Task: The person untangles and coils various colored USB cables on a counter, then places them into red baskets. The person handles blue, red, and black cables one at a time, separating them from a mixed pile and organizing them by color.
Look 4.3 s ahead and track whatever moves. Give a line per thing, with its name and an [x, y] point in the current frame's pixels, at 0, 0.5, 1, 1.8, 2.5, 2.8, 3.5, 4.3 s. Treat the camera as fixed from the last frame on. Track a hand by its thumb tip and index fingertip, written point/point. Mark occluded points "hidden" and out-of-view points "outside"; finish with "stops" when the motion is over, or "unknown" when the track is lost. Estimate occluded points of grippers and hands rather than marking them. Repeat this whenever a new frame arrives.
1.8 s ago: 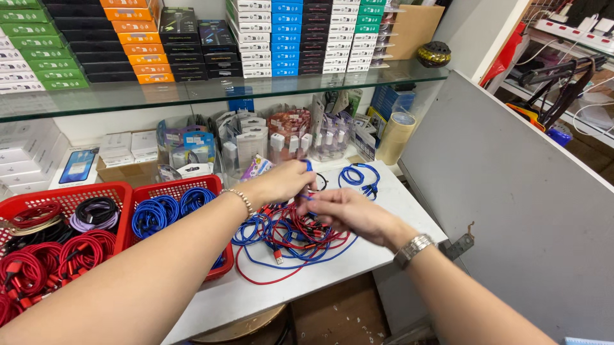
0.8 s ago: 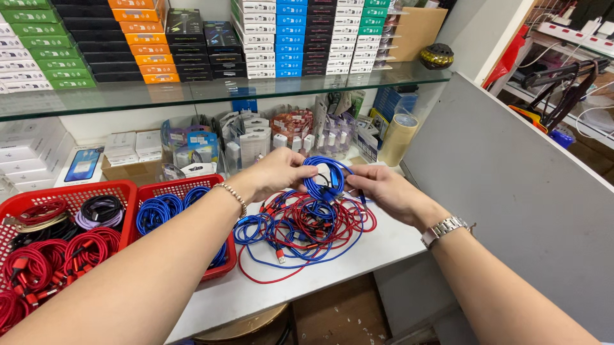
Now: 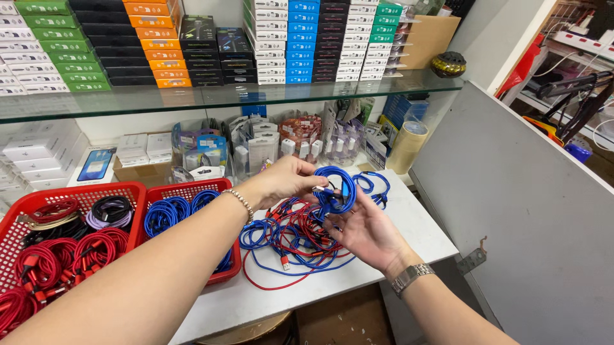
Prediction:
blue braided USB cable: [334, 189] [313, 196] [224, 198] [204, 200] [210, 203] stops
red braided USB cable: [307, 233] [307, 233] [307, 233] [307, 233] [307, 233] [329, 204] [376, 150] [421, 269]
left hand: [326, 182]/[329, 187] [309, 193]/[304, 191] [215, 195]/[213, 189] [195, 201]/[194, 195] [285, 188]/[284, 182] [306, 191]/[305, 189] [282, 169]/[290, 174] [353, 180]/[358, 178]
right hand: [358, 190]/[337, 197] [325, 200]/[319, 190] [244, 196]/[237, 194] [219, 199]/[225, 194] [342, 206]/[351, 194] [350, 204]/[349, 211] [452, 126]/[444, 125] [406, 150]/[397, 151]

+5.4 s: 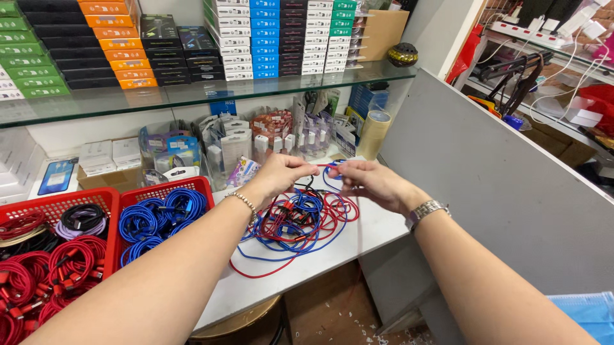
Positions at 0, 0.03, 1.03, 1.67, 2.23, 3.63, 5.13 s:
red braided USB cable: [331, 167] [334, 163] [309, 126] [320, 160] [306, 169] [284, 175] [293, 181]
left hand: [313, 169]/[315, 175] [311, 170]/[314, 177] [303, 86]/[321, 87] [315, 139]/[323, 155] [292, 170]/[291, 192] [291, 140]/[296, 156] [293, 153]/[296, 163]
right hand: [345, 168]/[334, 177] [348, 164]/[339, 174] [297, 187]/[290, 200] [351, 139]/[353, 151] [330, 157]/[323, 169] [290, 205]/[281, 220] [314, 169]/[304, 175]

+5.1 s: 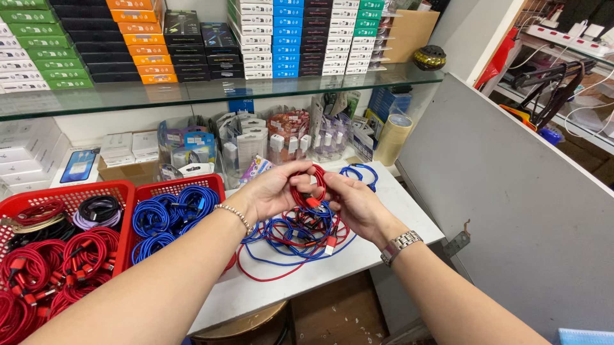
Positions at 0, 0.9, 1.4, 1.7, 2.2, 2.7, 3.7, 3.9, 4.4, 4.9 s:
red braided USB cable: [309, 188] [316, 172] [295, 172] [274, 185] [212, 192] [121, 248] [106, 235] [88, 255] stops
left hand: [310, 159]/[312, 169] [307, 167]/[310, 171] [290, 164]/[288, 167] [272, 172]/[271, 175] [198, 192]/[192, 179] [86, 254]/[83, 240] [86, 247]/[75, 233] [148, 217]/[143, 207] [289, 183]/[287, 177] [314, 185]/[314, 185]
right hand: [331, 176]/[320, 182] [339, 174]/[321, 176] [312, 165]/[302, 166] [286, 176]/[277, 178] [223, 187]/[214, 188] [123, 243]/[125, 235] [107, 253]/[109, 245] [153, 224]/[154, 218] [295, 189]/[294, 186] [328, 194]/[325, 191]

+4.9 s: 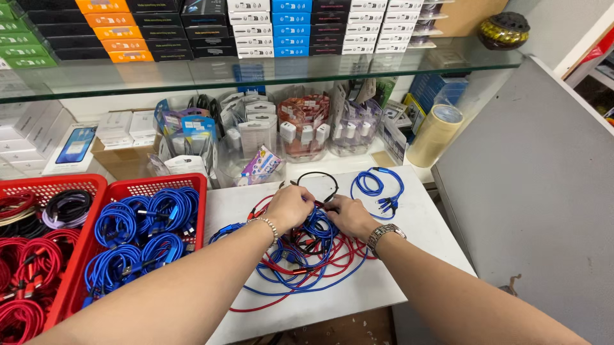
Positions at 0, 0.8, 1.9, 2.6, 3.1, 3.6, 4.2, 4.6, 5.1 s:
black braided USB cable: [318, 188] [344, 164] [339, 190] [333, 185] [323, 216] [345, 208] [350, 222] [324, 188] [299, 184]
left hand: [310, 203]/[311, 201] [290, 184]/[297, 188] [299, 167]/[301, 183] [244, 135]/[259, 138] [282, 171]/[293, 170] [328, 208]/[326, 188] [301, 197]/[313, 211] [245, 129]/[255, 134] [205, 110]/[209, 105]
right hand: [329, 213]/[327, 207] [414, 123]/[429, 106] [398, 156]/[395, 138] [402, 234]/[387, 236] [402, 229]/[387, 239] [371, 164]/[362, 157] [405, 212]/[408, 226] [355, 225]/[336, 227] [353, 222]/[334, 221]

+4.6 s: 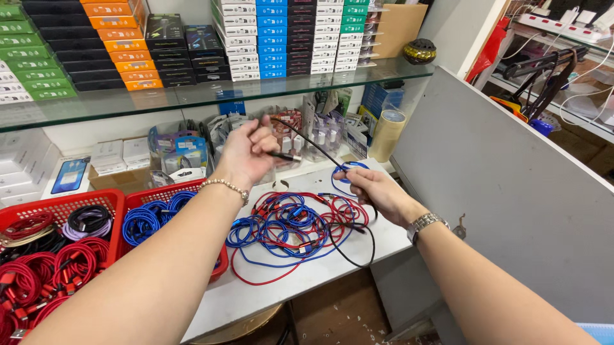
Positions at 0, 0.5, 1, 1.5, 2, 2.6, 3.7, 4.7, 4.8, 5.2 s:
black braided USB cable: [321, 153] [303, 153] [283, 176] [334, 169] [302, 165] [337, 176] [343, 185] [339, 193] [339, 199] [324, 187]
left hand: [258, 118]/[267, 119] [225, 108]/[230, 103] [237, 113]/[238, 103] [317, 142]/[324, 155] [261, 90]/[274, 90] [305, 197]/[291, 204] [323, 178]/[316, 195] [316, 184]/[318, 190] [314, 177]/[313, 182] [304, 164]/[313, 168]
right hand: [348, 173]/[334, 180] [347, 167]/[334, 169] [328, 197]/[317, 203] [372, 155]/[375, 163] [337, 194]/[325, 199] [399, 153]/[393, 147] [343, 173]/[335, 185] [422, 143]/[397, 129] [434, 158]/[405, 153] [341, 196]/[333, 213]

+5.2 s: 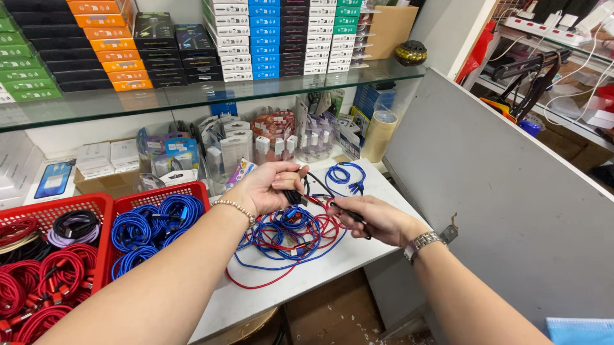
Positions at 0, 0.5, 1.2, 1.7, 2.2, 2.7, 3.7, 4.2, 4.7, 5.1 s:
black braided USB cable: [317, 189] [320, 179] [324, 200] [317, 168] [312, 181] [325, 182] [304, 173] [324, 170] [325, 187] [311, 174]
left hand: [295, 166]/[305, 169] [303, 167]/[319, 165] [321, 191]/[316, 213] [319, 139]/[335, 142] [317, 166]/[318, 182] [320, 176]/[317, 183] [294, 175]/[288, 161] [300, 177]/[302, 168] [321, 153]/[323, 156] [267, 120]/[278, 122]
right hand: [333, 197]/[326, 215] [351, 185]/[339, 200] [332, 199]/[326, 209] [319, 208]/[309, 213] [318, 173]/[319, 178] [330, 169]/[326, 178] [319, 160]/[320, 154] [343, 143]/[334, 148] [348, 151]/[340, 150] [333, 173]/[318, 183]

